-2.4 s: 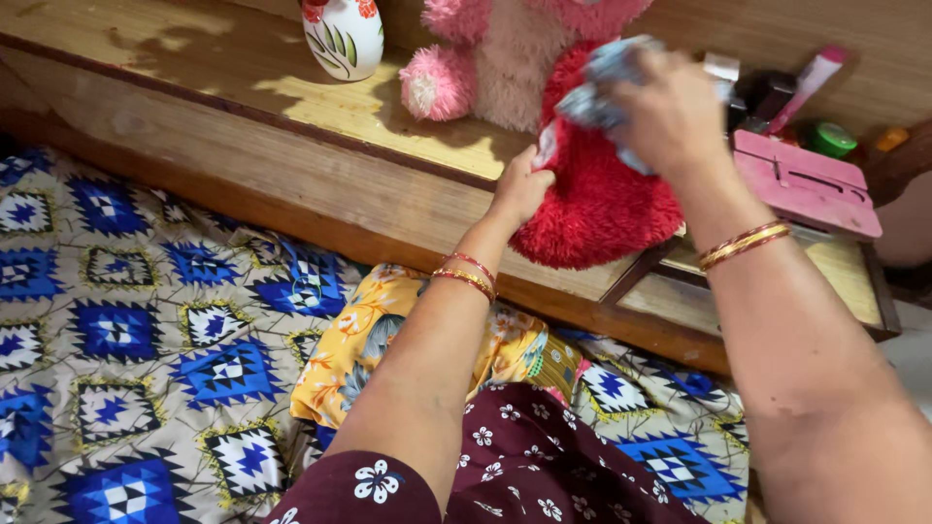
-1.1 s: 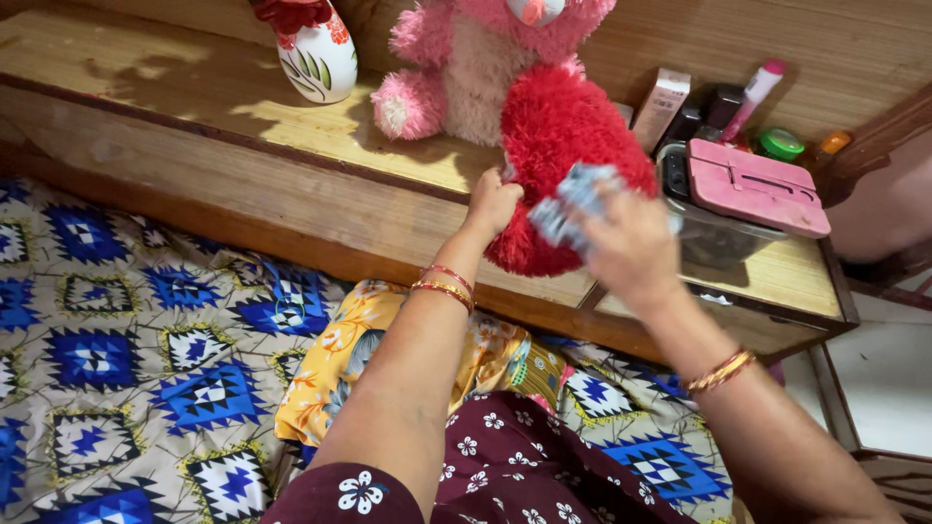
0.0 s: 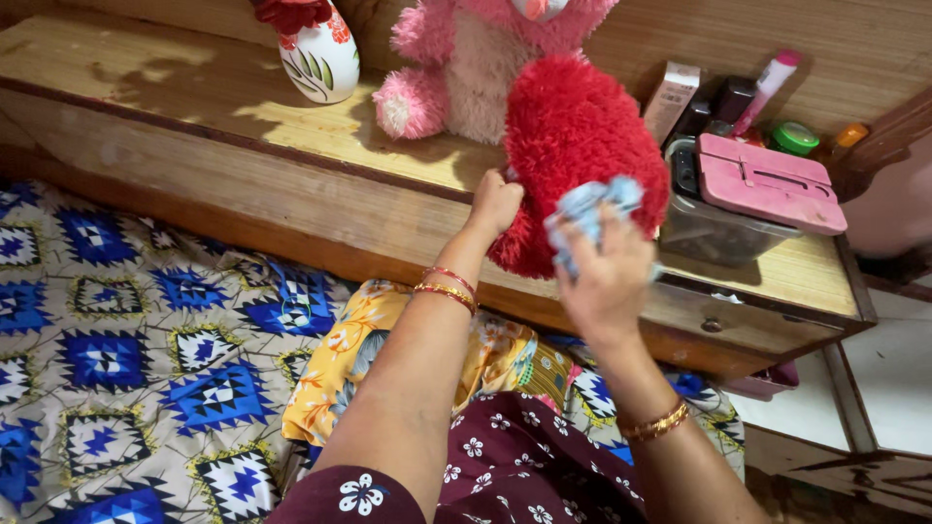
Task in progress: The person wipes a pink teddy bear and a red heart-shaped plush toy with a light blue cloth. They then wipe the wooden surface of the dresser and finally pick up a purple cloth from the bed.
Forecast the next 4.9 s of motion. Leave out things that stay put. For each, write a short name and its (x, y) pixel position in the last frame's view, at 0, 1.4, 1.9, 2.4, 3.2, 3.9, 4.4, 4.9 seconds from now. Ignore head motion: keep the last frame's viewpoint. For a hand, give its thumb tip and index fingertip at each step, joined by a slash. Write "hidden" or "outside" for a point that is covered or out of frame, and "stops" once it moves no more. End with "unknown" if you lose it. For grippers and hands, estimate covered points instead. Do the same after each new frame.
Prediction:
red heart-shaped plush: (580, 157) (575, 157) (563, 170) (573, 159) (576, 162) (579, 157) (581, 157) (570, 174)
light blue cloth: (594, 213) (576, 218) (626, 161) (569, 197) (586, 205) (550, 202) (578, 191) (658, 169)
right hand: (565, 264)/(566, 228) (547, 254)/(545, 220) (616, 188)/(628, 146) (573, 227)/(569, 195) (587, 232)/(586, 203) (553, 224)/(548, 197) (560, 237)/(558, 206) (648, 195)/(652, 166)

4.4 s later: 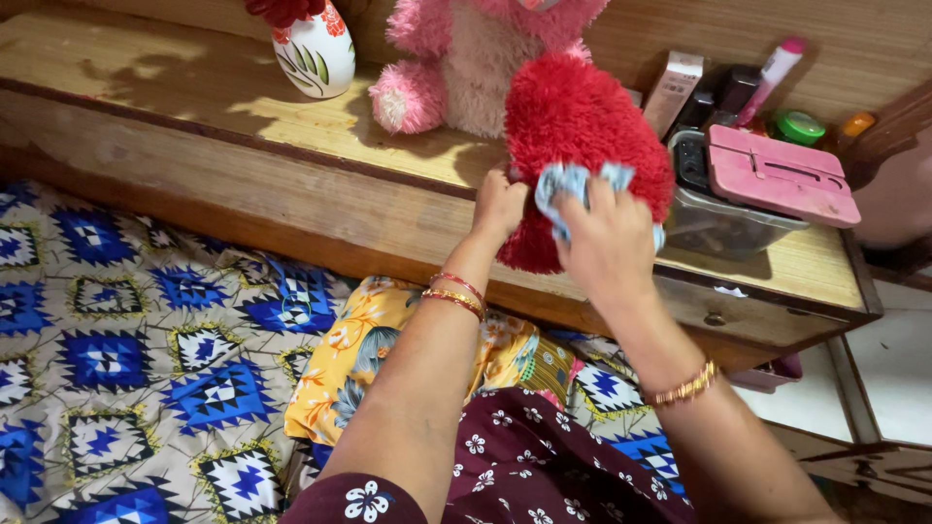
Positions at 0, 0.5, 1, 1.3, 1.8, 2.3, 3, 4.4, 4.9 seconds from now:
red heart-shaped plush: (582, 151) (572, 169) (574, 159) (568, 167) (578, 158) (580, 156) (564, 159) (563, 165) (581, 152)
light blue cloth: (580, 189) (664, 166) (592, 201) (648, 176) (561, 240) (584, 172) (611, 164) (621, 167) (555, 241)
right hand: (561, 237)/(559, 205) (653, 193)/(657, 162) (596, 230)/(592, 200) (618, 213)/(619, 176) (541, 267)/(530, 239) (555, 214)/(557, 177) (601, 202)/(609, 164) (627, 188)/(624, 155) (538, 271)/(530, 239)

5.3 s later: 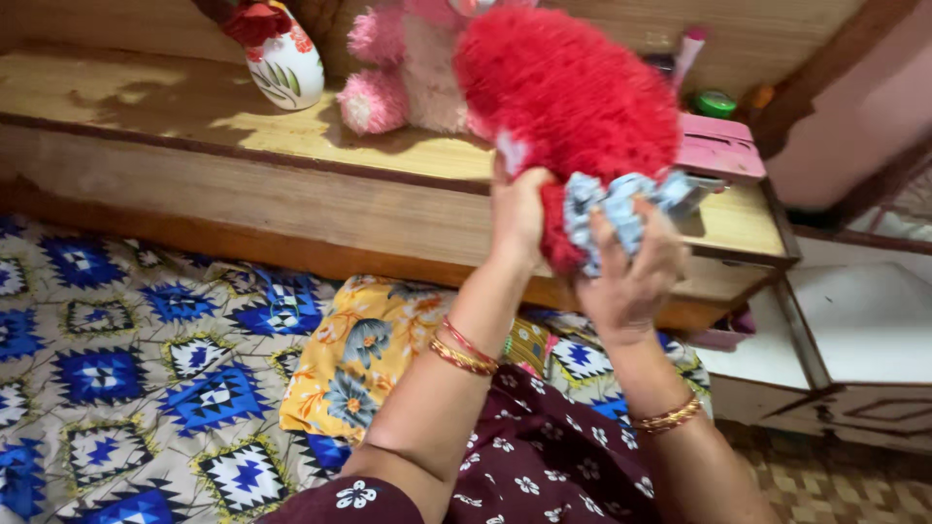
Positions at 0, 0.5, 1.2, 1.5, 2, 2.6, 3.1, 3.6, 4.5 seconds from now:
red heart-shaped plush: (574, 116) (907, 245) (785, 205) (779, 216) (776, 241) (800, 243) (744, 249) (736, 254) (734, 222)
light blue cloth: (617, 213) (927, 455) outside (756, 283) (824, 292) (768, 307) (898, 287) outside (727, 334)
left hand: (548, 174)/(525, 129) (680, 250)/(678, 211) (710, 265)/(698, 225) (687, 252)/(701, 235) (699, 272)/(693, 239) (716, 280)/(713, 253) (682, 277)/(696, 262) (676, 280)/(708, 248) (644, 252)/(667, 241)
right hand: (586, 236)/(596, 213) outside outside (715, 337)/(732, 294) (747, 339)/(811, 291) (727, 344)/(809, 308) (815, 336)/(905, 292) (911, 294)/outside (694, 371)/(719, 332)

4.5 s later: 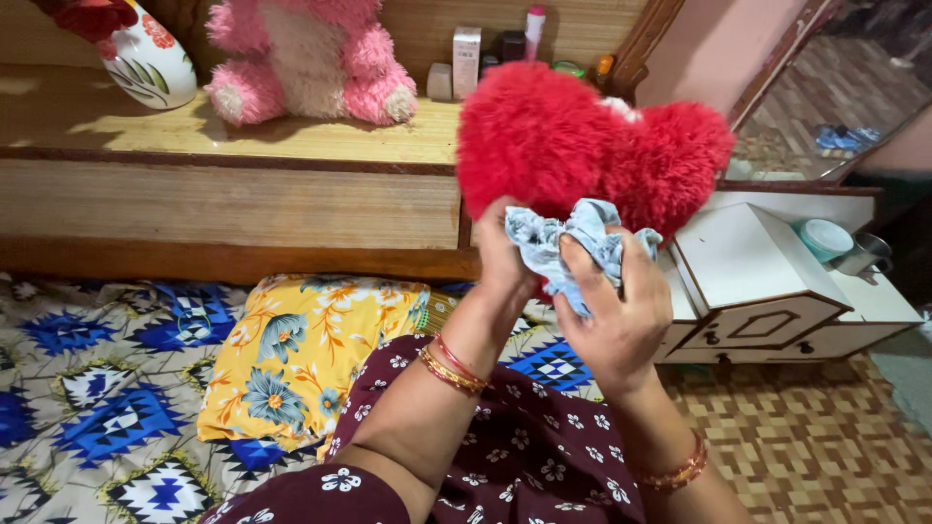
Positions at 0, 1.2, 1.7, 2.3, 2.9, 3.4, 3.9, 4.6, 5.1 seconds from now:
red heart-shaped plush: (590, 160) (582, 195) (580, 181) (569, 137) (613, 153) (612, 206) (625, 208) (601, 138) (604, 118)
light blue cloth: (575, 245) (618, 221) (721, 213) (877, 275) (611, 208) (787, 116) (833, 22) (591, 255) (602, 221)
left hand: (523, 198)/(541, 186) (565, 227)/(573, 206) (501, 200)/(540, 163) (543, 202)/(529, 170) (572, 219)/(563, 188) (572, 241)/(568, 208) (566, 245)/(560, 210) (544, 197)/(548, 181) (539, 201)/(531, 179)
right hand: (560, 285)/(564, 241) (592, 265)/(608, 214) (687, 229)/(741, 218) (664, 219)/(708, 185) (629, 221)/(630, 183) (724, 119)/(725, 114) (804, 79)/(814, 40) (639, 200)/(622, 179) (634, 182)/(646, 157)

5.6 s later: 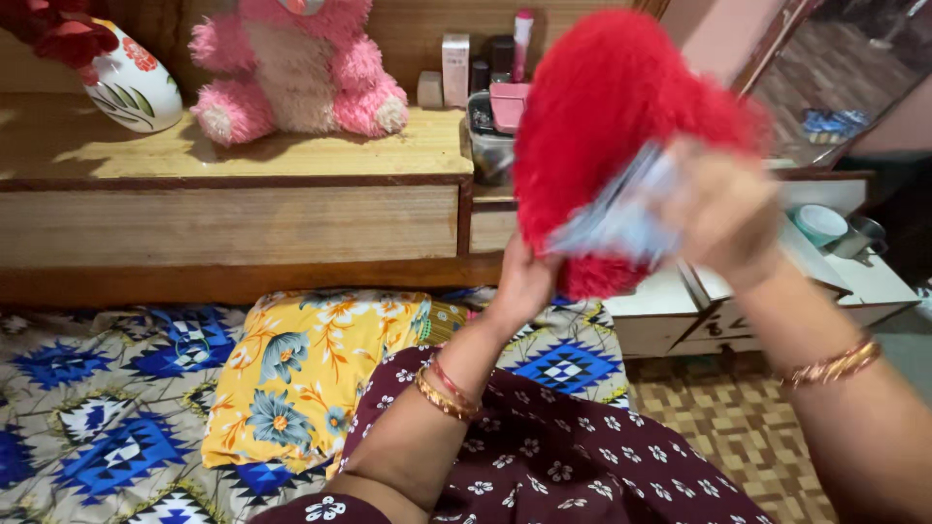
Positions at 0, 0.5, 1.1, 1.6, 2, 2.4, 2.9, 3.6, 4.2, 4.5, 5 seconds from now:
red heart-shaped plush: (612, 138) (627, 133) (643, 128) (639, 123) (602, 180) (602, 167) (611, 190) (668, 159) (623, 144) (581, 134) (577, 177)
light blue cloth: (623, 215) (731, 215) (565, 263) (571, 205) (698, 143) (712, 109) (776, 155) (756, 250) (813, 165) (642, 254) (688, 179)
left hand: (555, 249)/(562, 234) (543, 200)/(522, 181) (523, 189)/(535, 171) (526, 198)/(554, 182) (531, 207)/(542, 188) (536, 205)/(553, 190) (485, 191)/(513, 175) (535, 205)/(547, 184) (586, 228)/(561, 190) (579, 222)/(551, 182) (590, 268)/(582, 211)
right hand: (662, 168)/(670, 165) (692, 190)/(705, 155) (581, 272)/(554, 264) (577, 254)/(567, 206) (669, 205)/(695, 148) (694, 160)/(715, 96) (751, 166)/(785, 133) (729, 235)/(751, 211) (792, 202)/(868, 183) (601, 280)/(648, 247) (649, 226)/(710, 173)

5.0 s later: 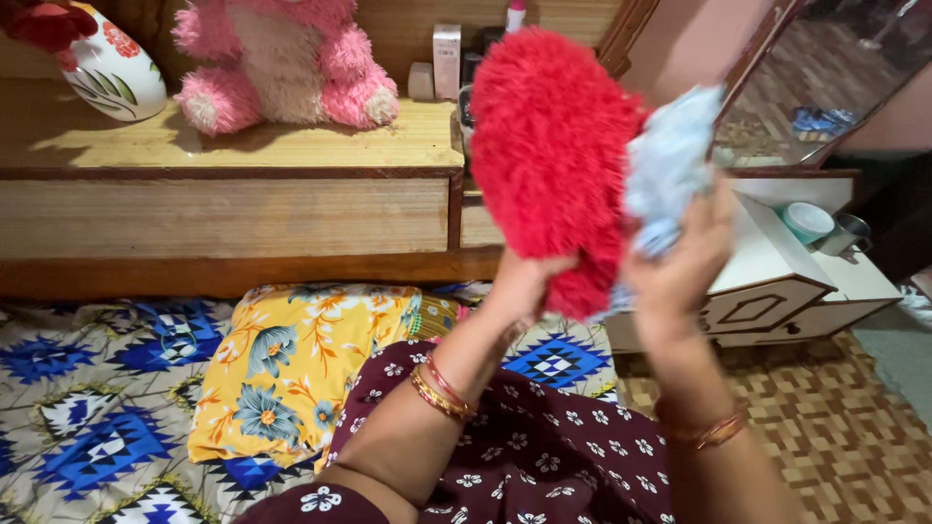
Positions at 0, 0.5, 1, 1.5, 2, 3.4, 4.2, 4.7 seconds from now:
red heart-shaped plush: (561, 167) (581, 198) (582, 195) (581, 172) (556, 111) (589, 163) (608, 112) (611, 181)
light blue cloth: (670, 167) (657, 154) (669, 165) (811, 229) (640, 187) (920, 68) (616, 220) (720, 172)
left hand: (575, 259)/(567, 201) (593, 271)/(594, 218) (550, 274)/(566, 239) (535, 234)/(522, 192) (561, 230)/(556, 186) (529, 211)/(504, 168) (537, 208)/(525, 171) (575, 230)/(567, 188)
right hand: (632, 215)/(691, 161) (664, 167)/(688, 142) (688, 171)/(706, 150) (654, 205)/(632, 187) (692, 170)/(684, 142) (852, 142)/(856, 123) (702, 195)/(693, 179) (656, 221)/(707, 173)

